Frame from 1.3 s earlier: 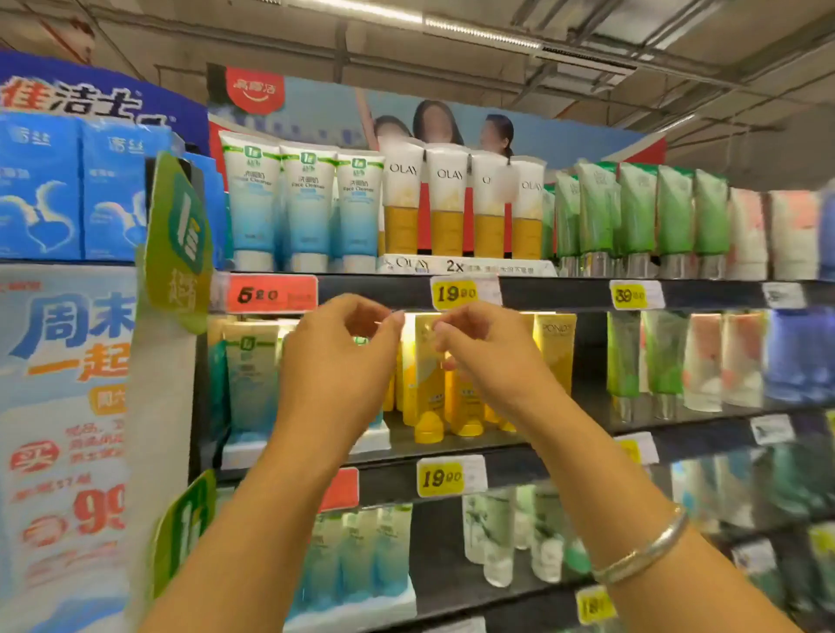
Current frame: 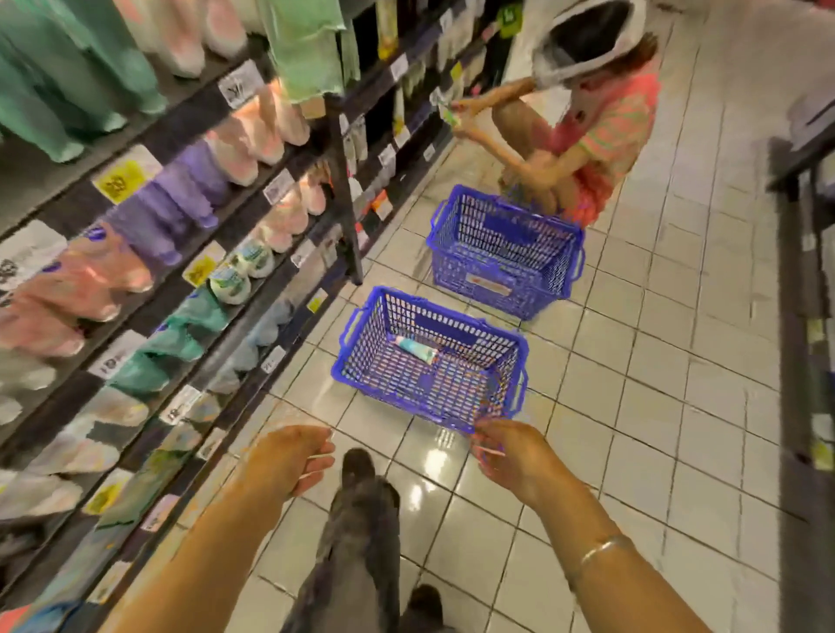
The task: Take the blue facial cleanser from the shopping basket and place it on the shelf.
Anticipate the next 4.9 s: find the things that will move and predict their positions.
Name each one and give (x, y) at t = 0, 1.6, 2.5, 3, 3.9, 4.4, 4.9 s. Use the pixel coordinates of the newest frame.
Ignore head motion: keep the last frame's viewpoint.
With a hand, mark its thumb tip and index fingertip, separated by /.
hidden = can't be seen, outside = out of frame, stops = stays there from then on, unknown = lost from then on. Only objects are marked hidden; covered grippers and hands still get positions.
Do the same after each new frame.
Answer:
blue and white facial cleanser tube: (415, 348) (414, 350) (324, 257) outside hidden hidden hidden
left hand: (325, 430)/(335, 433) (386, 353)/(388, 353) (279, 304)/(288, 303) outside unknown
right hand: (476, 429)/(477, 428) (412, 353)/(410, 359) (316, 261)/(321, 275) outside unknown

